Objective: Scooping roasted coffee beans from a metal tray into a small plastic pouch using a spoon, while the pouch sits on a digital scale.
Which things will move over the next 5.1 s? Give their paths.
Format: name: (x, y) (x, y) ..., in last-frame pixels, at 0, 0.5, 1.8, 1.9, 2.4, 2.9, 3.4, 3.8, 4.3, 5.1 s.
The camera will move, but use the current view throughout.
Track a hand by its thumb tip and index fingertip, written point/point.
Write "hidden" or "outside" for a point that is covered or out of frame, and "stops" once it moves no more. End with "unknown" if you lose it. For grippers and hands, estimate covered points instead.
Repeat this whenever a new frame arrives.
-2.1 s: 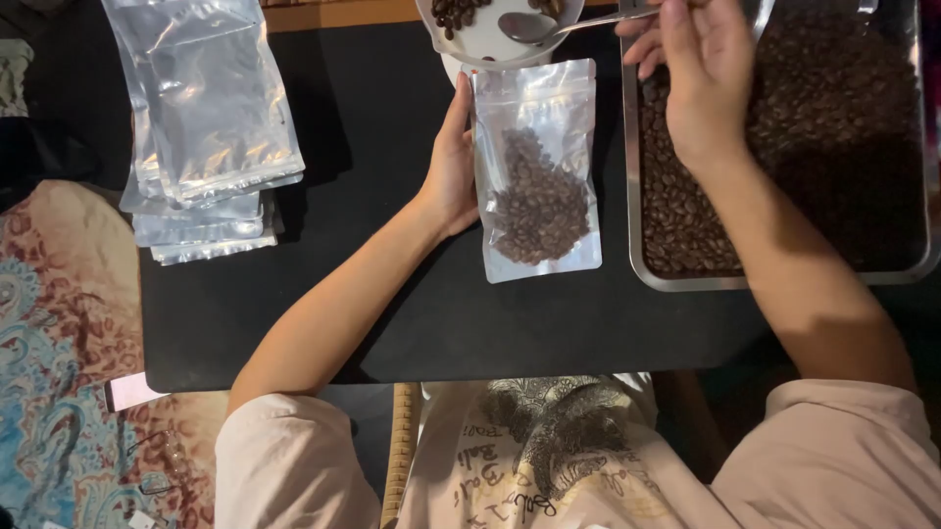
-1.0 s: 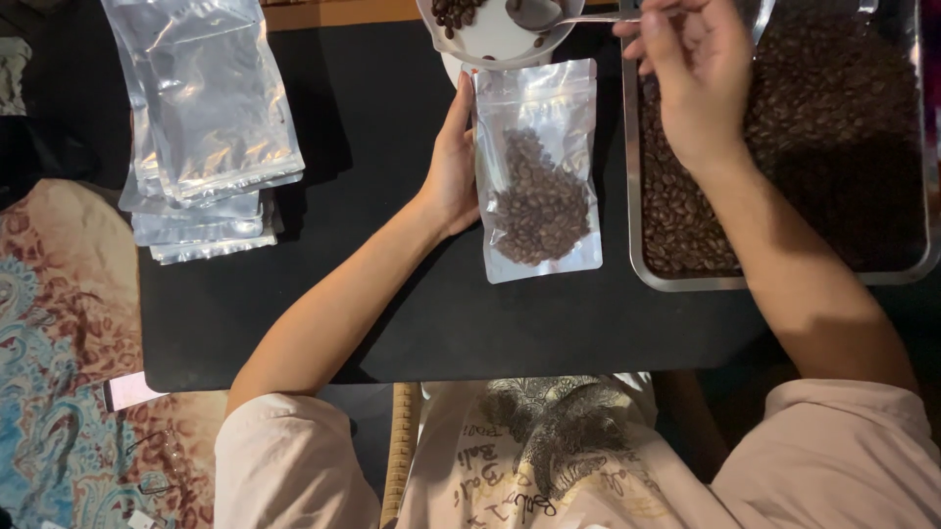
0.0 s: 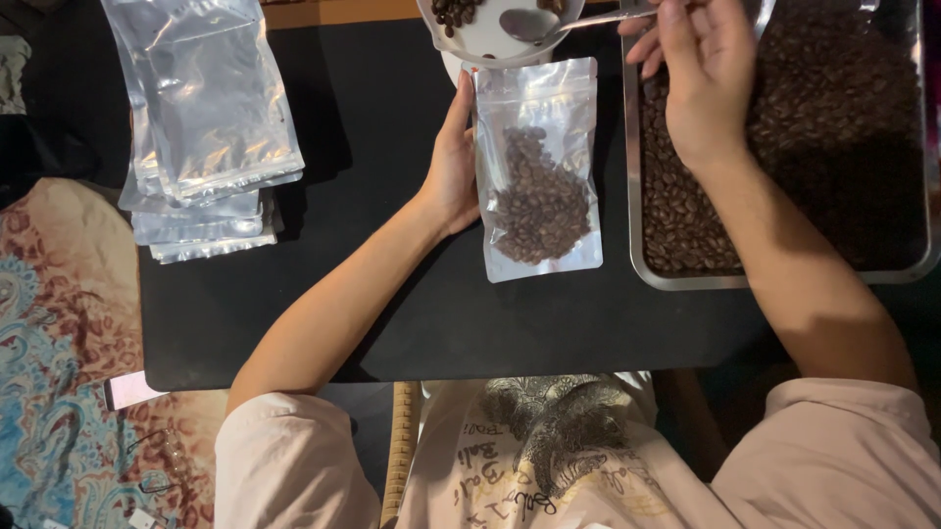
metal spoon: (568, 25) (553, 26) (587, 4) (587, 12) (587, 11) (559, 25) (560, 17) (560, 20) (578, 4) (566, 22)
right hand: (669, 4)/outside (613, 51)/(598, 32) outside outside outside (647, 17)/(628, 13) (619, 42)/(600, 25) (609, 47)/(605, 31) outside (646, 16)/(637, 12)

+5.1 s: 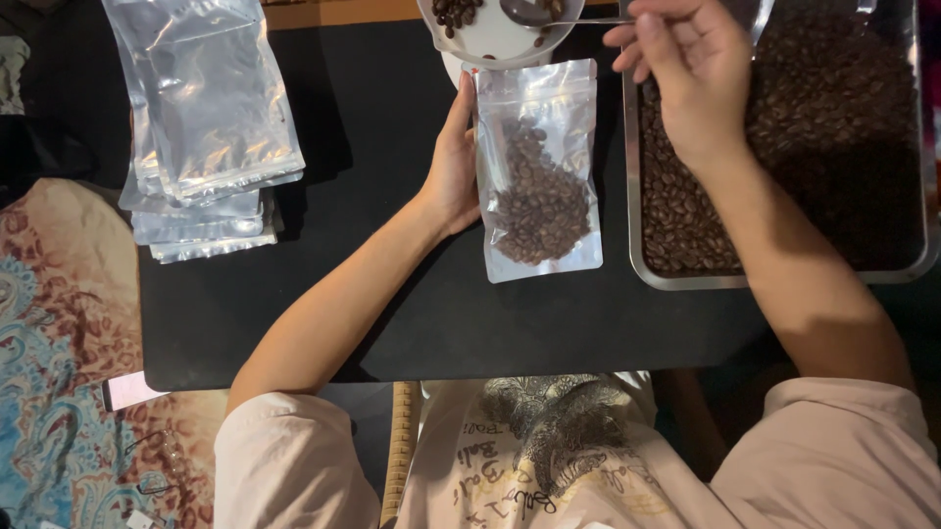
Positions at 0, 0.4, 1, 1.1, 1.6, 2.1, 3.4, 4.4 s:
metal spoon: (566, 22) (561, 22) (562, 20) (562, 20) (588, 2) (583, 5) (538, 39) (588, 4)
right hand: (645, 16)/(636, 13) (614, 40)/(610, 32) (609, 45)/(606, 33) (609, 46)/(608, 33) outside/(666, 4) outside (607, 54)/(595, 39) outside

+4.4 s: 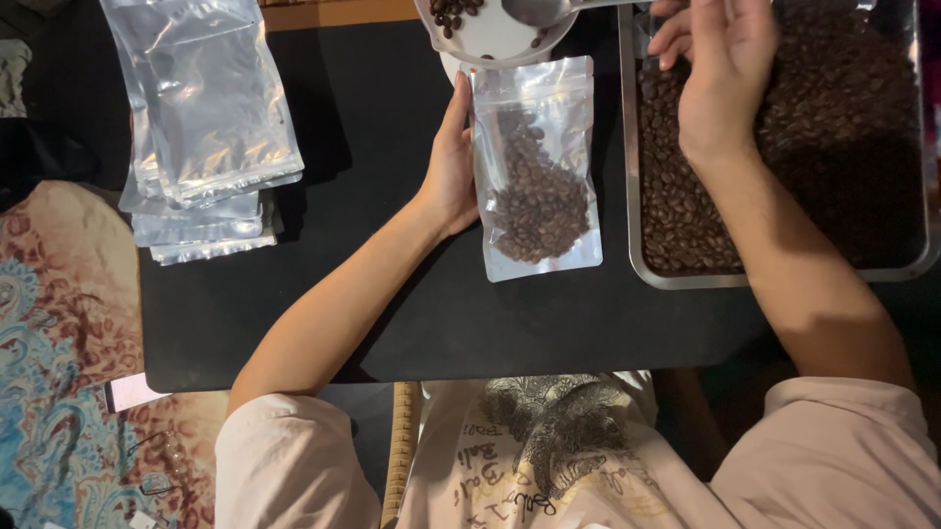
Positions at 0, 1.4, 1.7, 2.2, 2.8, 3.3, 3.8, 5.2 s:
metal spoon: (585, 3) (567, 20) (582, 9) (586, 10) (551, 24) (541, 26) (578, 6) (609, 5)
right hand: outside (644, 18)/(642, 17) outside outside (617, 38)/(608, 29) (610, 43)/(598, 29) (670, 1)/outside (638, 21)/(617, 3)

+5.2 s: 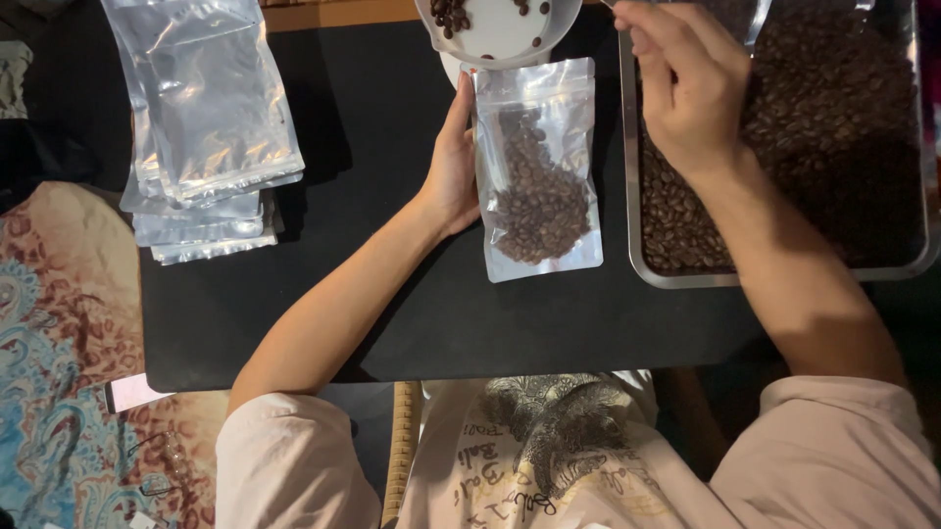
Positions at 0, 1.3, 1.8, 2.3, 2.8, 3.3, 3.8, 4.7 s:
metal spoon: (610, 4) (578, 10) (561, 31) (568, 23) (573, 26) (569, 28) (582, 16) outside
left hand: (465, 76)/(547, 84) (464, 78)/(554, 92) (467, 77)/(548, 83) (467, 78)/(550, 87) (465, 78)/(556, 96) (466, 80)/(552, 88) (468, 76)/(548, 82) (472, 49)/(557, 64)
right hand: (639, 20)/(618, 3) (676, 4)/outside (646, 10)/(640, 7) (608, 45)/(630, 30) (626, 29)/(643, 21) (640, 21)/(649, 14) (668, 0)/outside outside

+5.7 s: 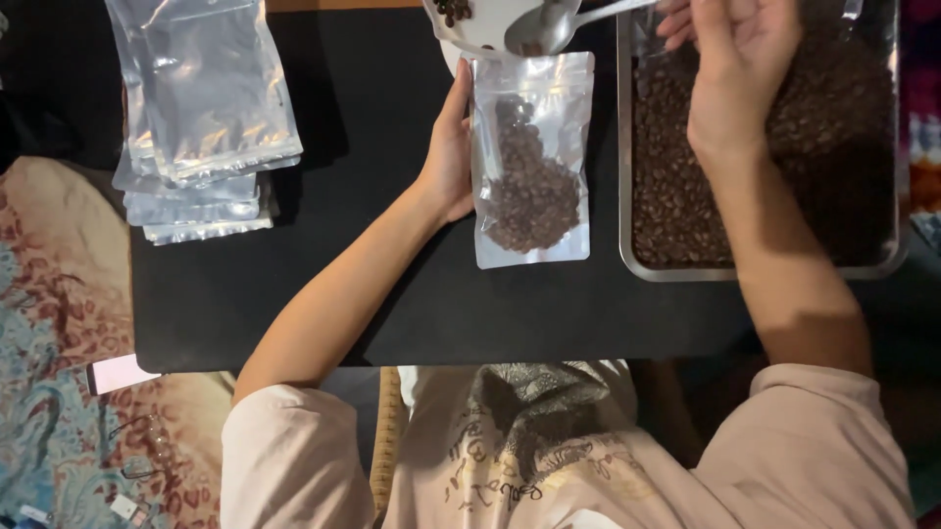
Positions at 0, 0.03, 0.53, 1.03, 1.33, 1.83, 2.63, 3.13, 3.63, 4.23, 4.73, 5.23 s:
metal spoon: (591, 16) (588, 17) (574, 26) (536, 32) (546, 30) (539, 25) (578, 17) (572, 18) (590, 10) (558, 12) (563, 16) (592, 3)
left hand: (465, 65)/(543, 93) (465, 65)/(541, 97) (472, 66)/(549, 91) (475, 65)/(552, 86) (474, 64)/(549, 80) (467, 65)/(551, 84) (469, 66)/(547, 83) (469, 65)/(546, 82) (467, 67)/(549, 83) (469, 65)/(548, 79) (467, 64)/(544, 69) (461, 63)/(545, 84)
right hand: outside outside (666, 2)/outside (612, 39)/(603, 25) (621, 32)/(636, 19) (624, 30)/(623, 24) (661, 8)/(693, 19) (650, 9)/(624, 16) outside (614, 40)/(586, 18) (632, 34)/(604, 29) (689, 0)/outside

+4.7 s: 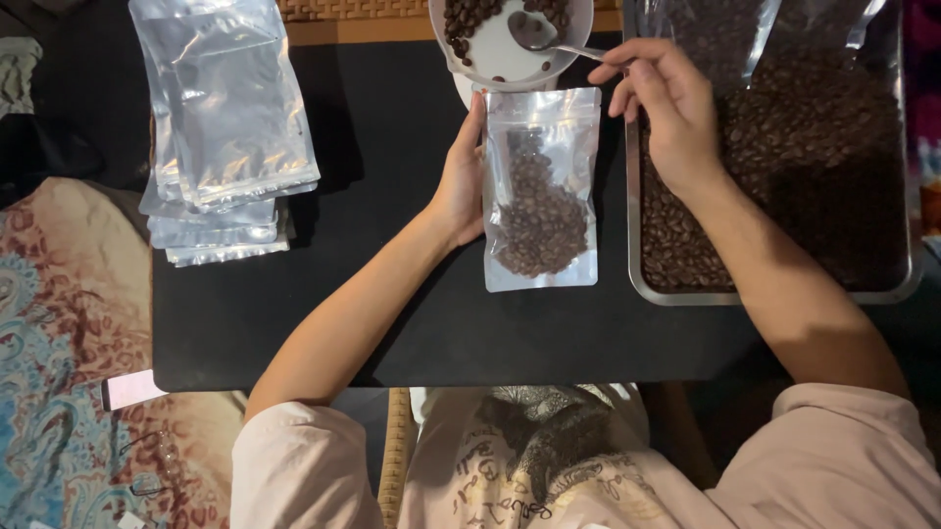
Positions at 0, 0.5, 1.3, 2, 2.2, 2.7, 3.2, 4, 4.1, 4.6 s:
metal spoon: (570, 49) (598, 37) (601, 38) (571, 49) (569, 48) (594, 36) (589, 47) (581, 48) (585, 47) (596, 61)
right hand: (638, 66)/(610, 61) (692, 35)/(669, 33) (702, 29)/(674, 31) (630, 70)/(606, 59) (624, 74)/(602, 61) (700, 38)/(674, 30) (670, 42)/(656, 36) (633, 64)/(622, 56) (648, 57)/(634, 52) (721, 33)/(683, 28)

